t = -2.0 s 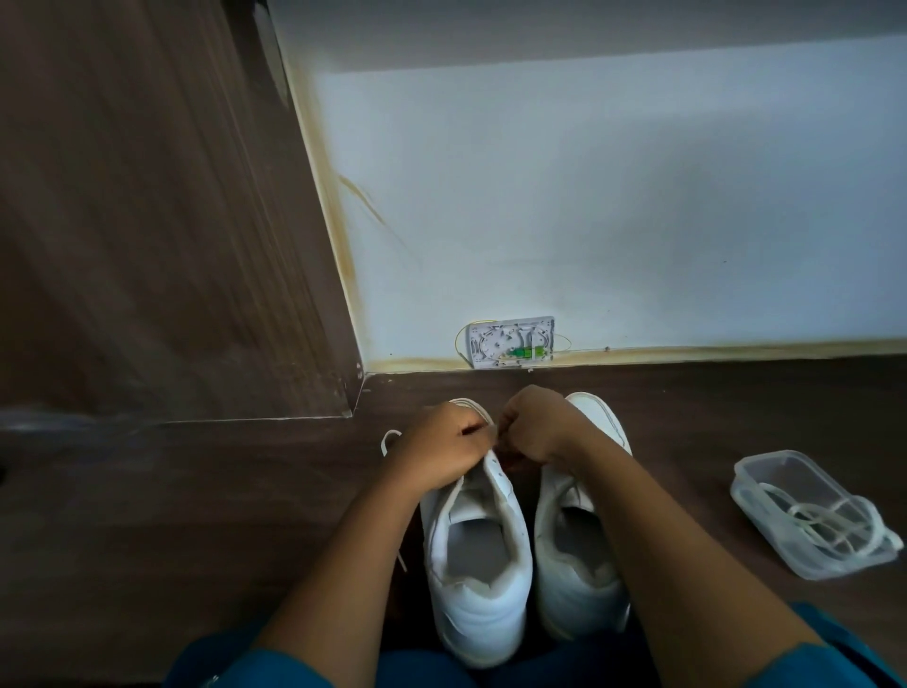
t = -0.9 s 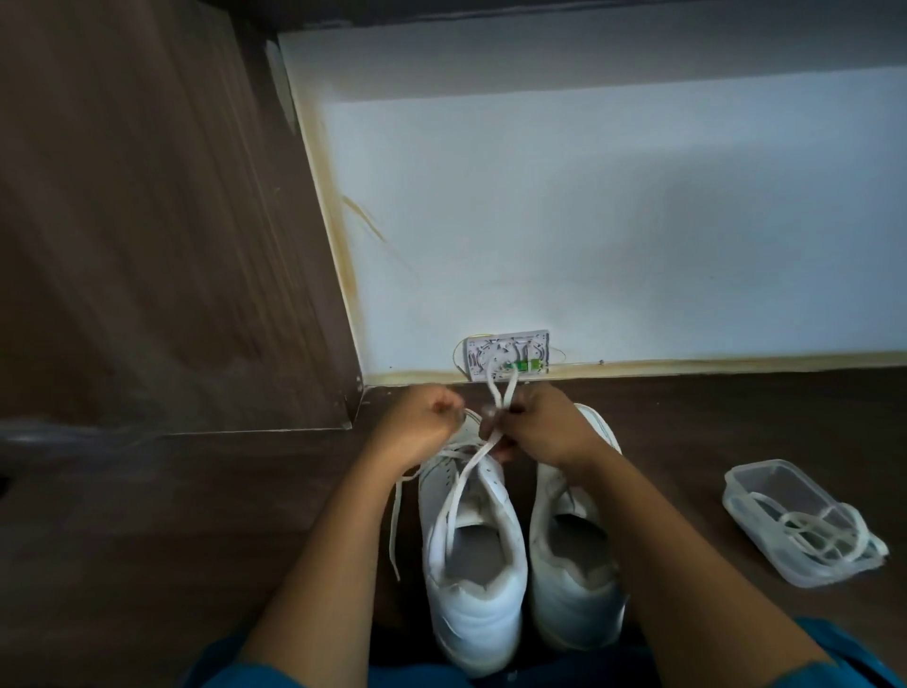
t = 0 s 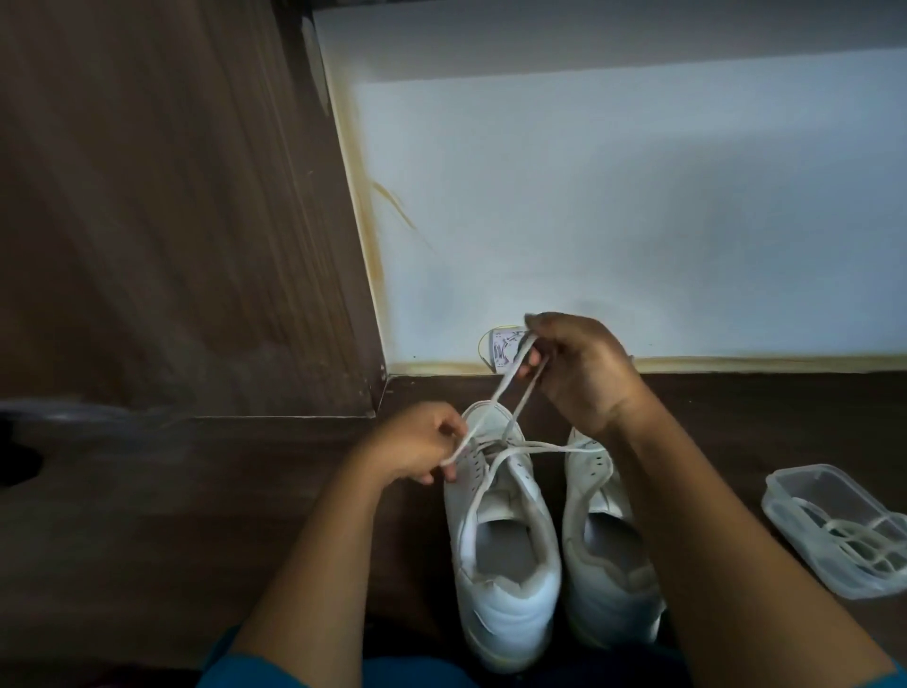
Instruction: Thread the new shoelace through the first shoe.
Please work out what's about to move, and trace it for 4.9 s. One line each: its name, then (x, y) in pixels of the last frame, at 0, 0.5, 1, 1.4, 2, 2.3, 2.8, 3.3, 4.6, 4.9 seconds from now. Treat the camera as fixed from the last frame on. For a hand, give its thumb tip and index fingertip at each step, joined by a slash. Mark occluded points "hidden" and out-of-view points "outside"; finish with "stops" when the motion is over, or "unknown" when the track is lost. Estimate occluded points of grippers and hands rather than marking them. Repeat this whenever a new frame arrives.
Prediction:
white shoelace: (510, 411) (520, 418) (526, 439) (509, 440) (484, 459) (484, 463) (481, 466) (481, 480) (481, 439) (475, 447)
left hand: (461, 442)/(475, 438) (511, 460)/(510, 442) (510, 414)/(524, 409) (493, 397)/(494, 418) (468, 466)/(475, 464) (450, 470)/(469, 459) (454, 467)/(468, 455) (448, 464)/(464, 457) (454, 367)/(459, 400) (483, 398)/(465, 421)
right hand: (510, 323)/(529, 351) (554, 323)/(541, 287) (507, 372)/(491, 371) (491, 429)/(467, 382) (491, 434)/(486, 447) (489, 444)/(502, 450) (471, 444)/(478, 447) (478, 447)/(479, 452) (486, 423)/(474, 411) (497, 443)/(501, 440)

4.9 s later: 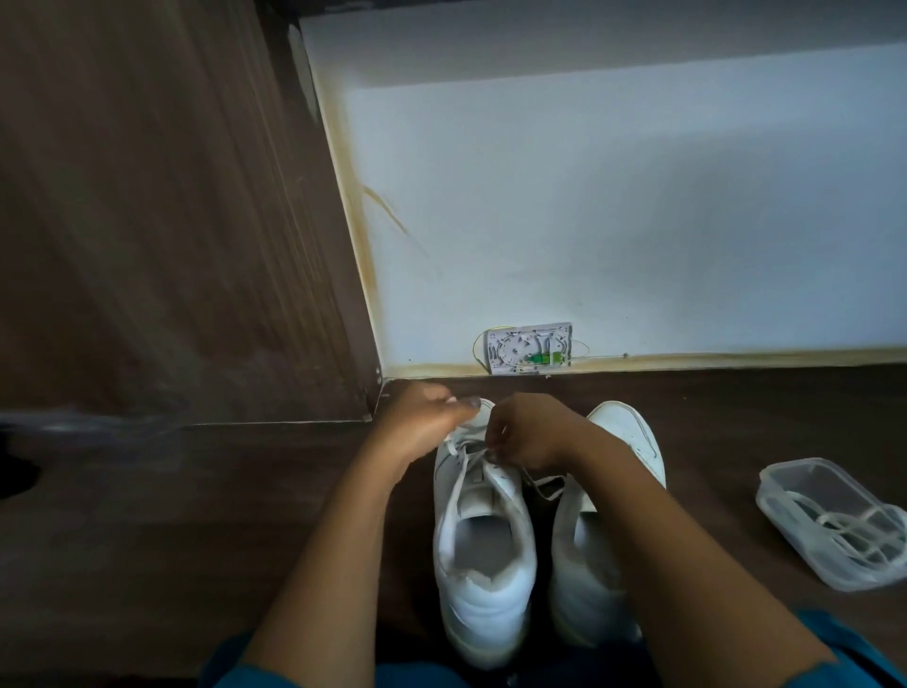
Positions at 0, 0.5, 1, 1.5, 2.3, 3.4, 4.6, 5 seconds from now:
white sneaker: (485, 533) (484, 534) (484, 533) (460, 541) stops
white shoelace: (471, 448) (490, 438) (497, 445) (462, 436) (532, 496) (474, 447) (470, 405) (533, 502)
left hand: (477, 400)/(459, 423) (436, 428)/(434, 443) (483, 470)/(472, 459) (445, 480)/(452, 471) (456, 468)/(448, 471) (455, 469)/(451, 461) (461, 423)/(469, 394) (452, 447)/(459, 457)
right hand: (492, 444)/(496, 441) (519, 373)/(494, 370) (493, 412)/(453, 422) (477, 423)/(464, 435) (467, 441)/(449, 448) (465, 463)/(457, 448) (454, 424)/(461, 446) (458, 519)/(462, 516)

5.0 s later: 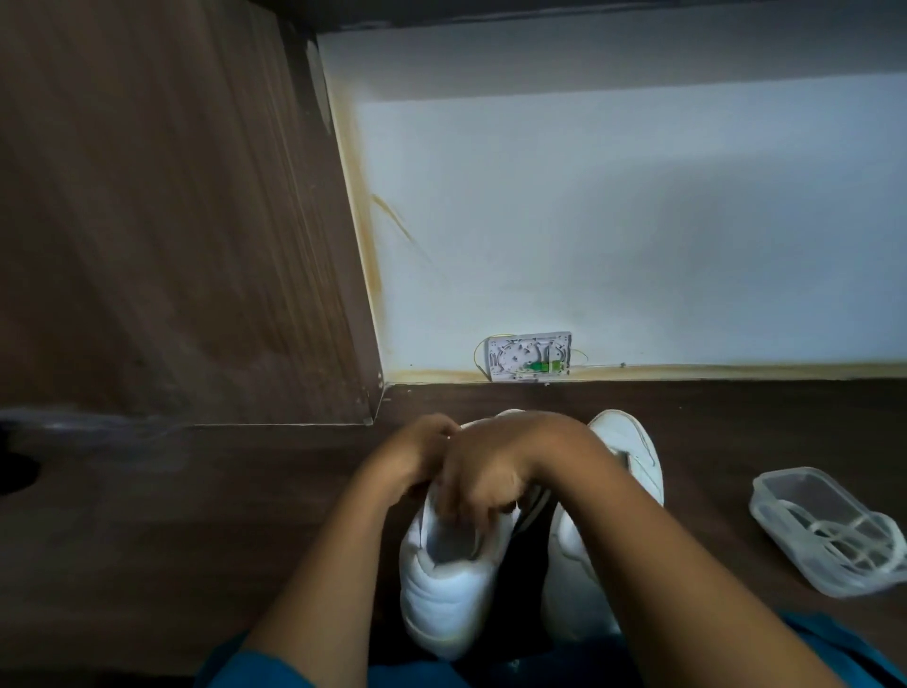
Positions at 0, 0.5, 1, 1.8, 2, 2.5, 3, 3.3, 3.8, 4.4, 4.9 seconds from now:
white sneaker: (459, 536) (501, 539) stops
white shoelace: (533, 505) (489, 480) (470, 439) (462, 454) (463, 452) (496, 448) (513, 445) (514, 450) (509, 444) (497, 462) (457, 460)
left hand: (455, 450)/(462, 460) (487, 392)/(475, 429) (442, 323)/(452, 341) (476, 379)/(459, 376) (463, 374)/(446, 375) (492, 462)/(490, 436) (504, 494)/(506, 483) (499, 484)/(505, 470) (486, 484)/(504, 477) (493, 425)/(503, 437) (450, 340)/(454, 349)
right hand: (461, 520)/(464, 518) (519, 498)/(507, 484) (491, 376)/(494, 382) (474, 407)/(468, 401) (515, 392)/(520, 412) (517, 425)/(509, 404) (534, 468)/(525, 457) (516, 452)/(509, 441) (512, 449)/(498, 440) (510, 491)/(498, 437) (498, 437)/(485, 444)

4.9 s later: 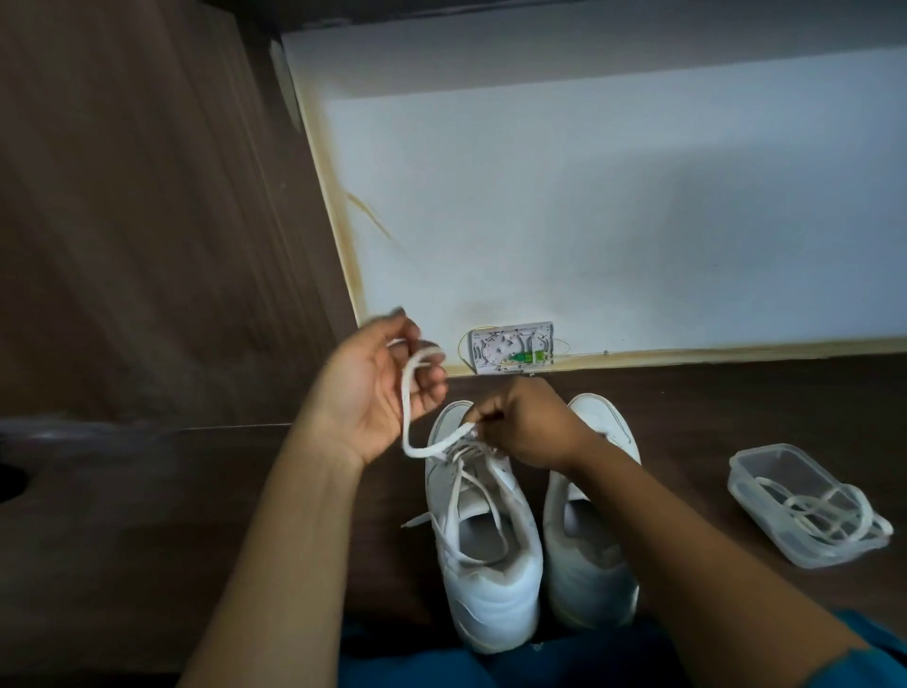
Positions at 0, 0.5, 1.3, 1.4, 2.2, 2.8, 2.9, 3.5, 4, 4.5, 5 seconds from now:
white shoelace: (432, 450) (471, 403) (485, 450) (485, 443) (472, 445) (475, 448) (475, 448) (478, 447) (465, 461) (467, 496) (461, 483)
left hand: (419, 331)/(421, 340) (480, 443)/(482, 436) (476, 441)/(479, 447) (468, 448)/(482, 450) (461, 453)/(471, 453) (471, 453)/(479, 435) (473, 455)/(480, 437) (468, 453)/(480, 450) (501, 431)/(476, 465) (466, 463)/(475, 470) (478, 468)/(468, 474)
right hand: (475, 426)/(463, 433) (496, 364)/(483, 363) (486, 416)/(501, 422) (510, 459)/(497, 456) (471, 410)/(470, 409) (500, 457)/(496, 458) (502, 457)/(499, 460) (506, 460)/(506, 460) (495, 451)/(500, 467) (491, 493)/(515, 482) (485, 493)/(494, 466)

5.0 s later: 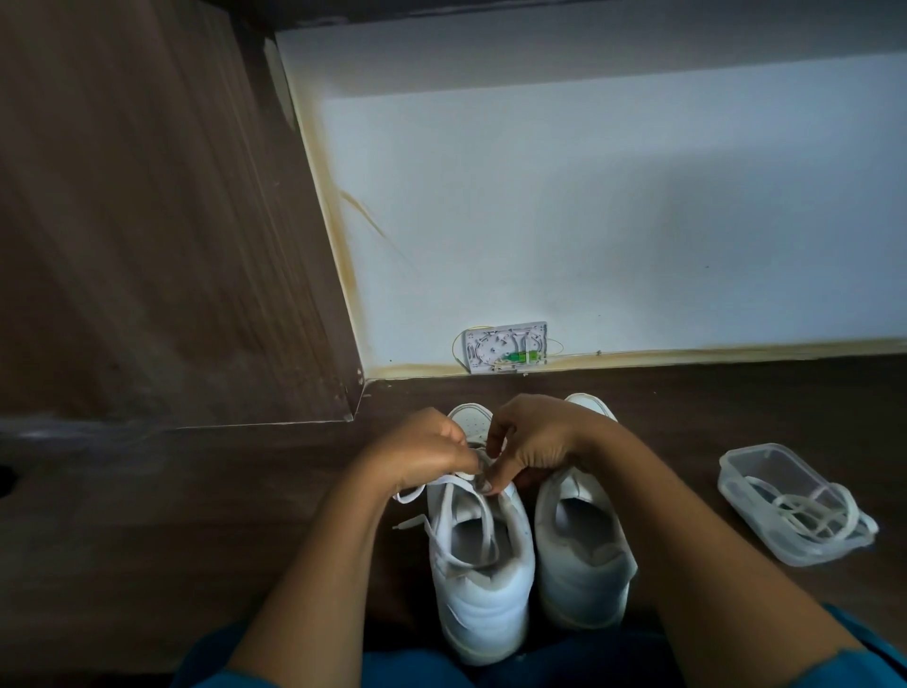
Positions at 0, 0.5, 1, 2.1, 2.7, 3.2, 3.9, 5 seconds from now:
white shoelace: (453, 482) (456, 484) (455, 482) (456, 482) (457, 484) (456, 487) (461, 500) (453, 488)
left hand: (470, 467)/(460, 472) (460, 454)/(475, 453) (442, 458)/(466, 459) (463, 444)/(471, 448) (471, 450)/(474, 452) (466, 463)/(472, 458) (470, 478)/(478, 477) (437, 470)/(452, 450)
right hand: (477, 492)/(486, 465) (482, 451)/(489, 461) (497, 455)/(484, 453) (490, 461)/(482, 461) (506, 455)/(486, 451) (487, 461)/(486, 454) (505, 462)/(503, 462) (471, 458)/(471, 457)

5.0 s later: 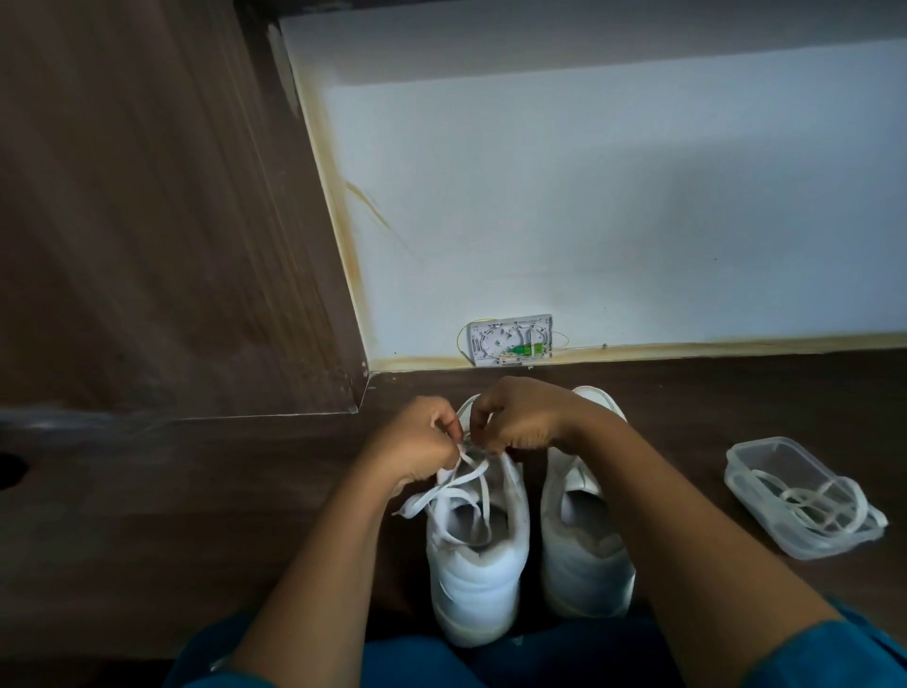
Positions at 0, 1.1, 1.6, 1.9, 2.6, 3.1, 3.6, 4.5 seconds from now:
white shoelace: (459, 479) (484, 444) (478, 454) (473, 459) (467, 455) (468, 455) (466, 464) (458, 434)
left hand: (443, 461)/(458, 441) (440, 461)/(460, 447) (441, 453)/(443, 434) (444, 450)/(449, 433) (441, 452)/(451, 433) (441, 452)/(451, 433) (442, 449)/(450, 431) (435, 375)/(437, 363)
right hand: (477, 449)/(477, 448) (484, 366)/(474, 385) (470, 434)/(493, 433) (477, 441)/(474, 446) (463, 441)/(463, 442) (460, 433)/(470, 439) (464, 435)/(486, 447) (450, 425)/(460, 432)

